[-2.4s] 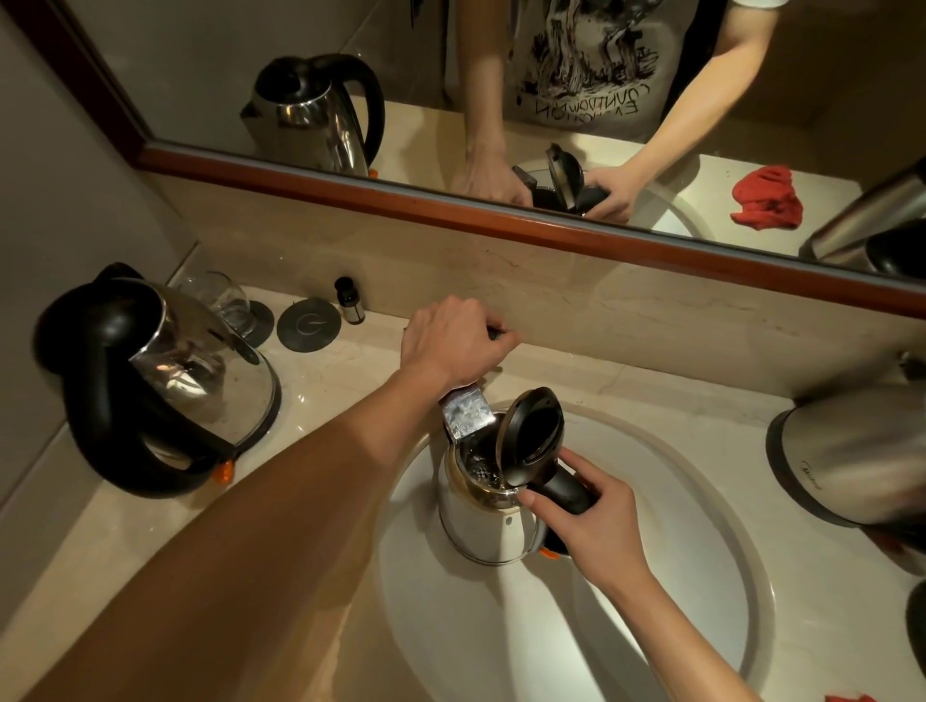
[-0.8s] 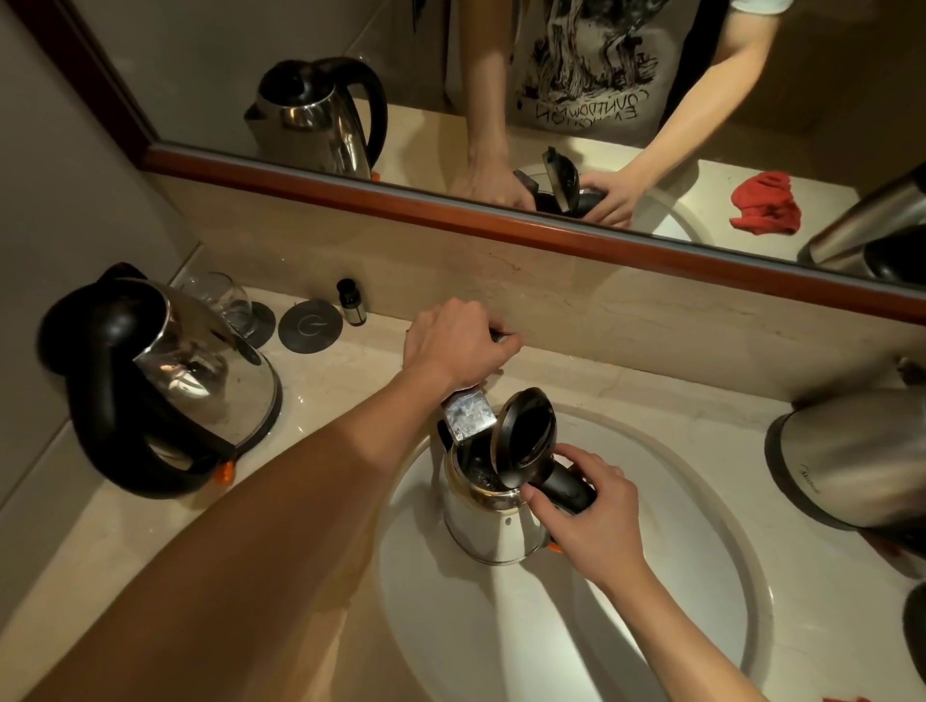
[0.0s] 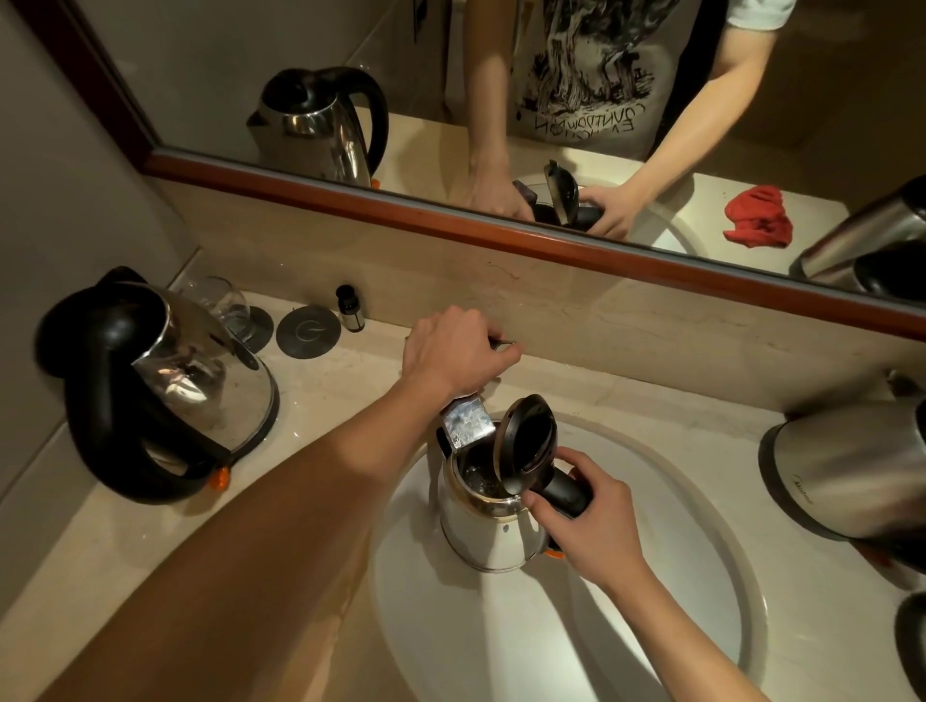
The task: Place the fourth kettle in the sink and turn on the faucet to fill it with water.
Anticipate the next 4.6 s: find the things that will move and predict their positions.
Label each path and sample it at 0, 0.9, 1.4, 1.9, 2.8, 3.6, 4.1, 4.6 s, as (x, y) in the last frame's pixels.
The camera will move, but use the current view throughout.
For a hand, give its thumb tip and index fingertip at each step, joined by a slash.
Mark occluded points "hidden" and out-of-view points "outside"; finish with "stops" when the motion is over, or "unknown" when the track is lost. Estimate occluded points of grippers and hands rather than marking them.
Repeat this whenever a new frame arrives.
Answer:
left hand: (518, 335)/(496, 350) (522, 337)/(497, 346) (519, 342)/(504, 334) (519, 342)/(511, 331) stops

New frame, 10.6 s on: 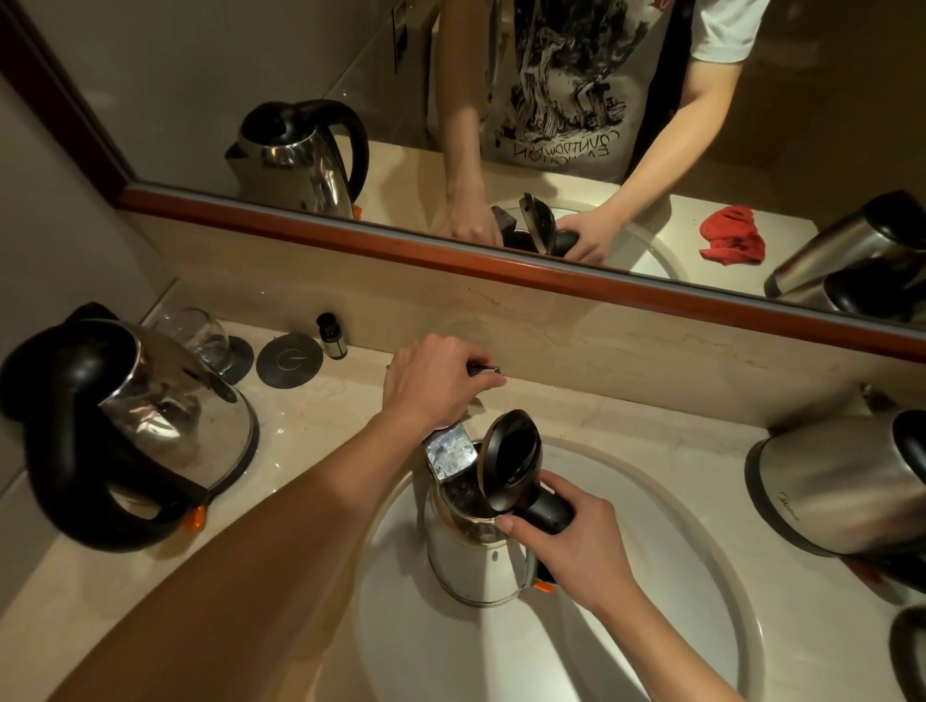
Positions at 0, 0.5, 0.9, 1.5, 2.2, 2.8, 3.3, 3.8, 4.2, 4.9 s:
left hand: (507, 366)/(492, 357) (506, 366)/(490, 356) (507, 366)/(491, 356) (503, 365)/(489, 354) (500, 369)/(475, 377) stops

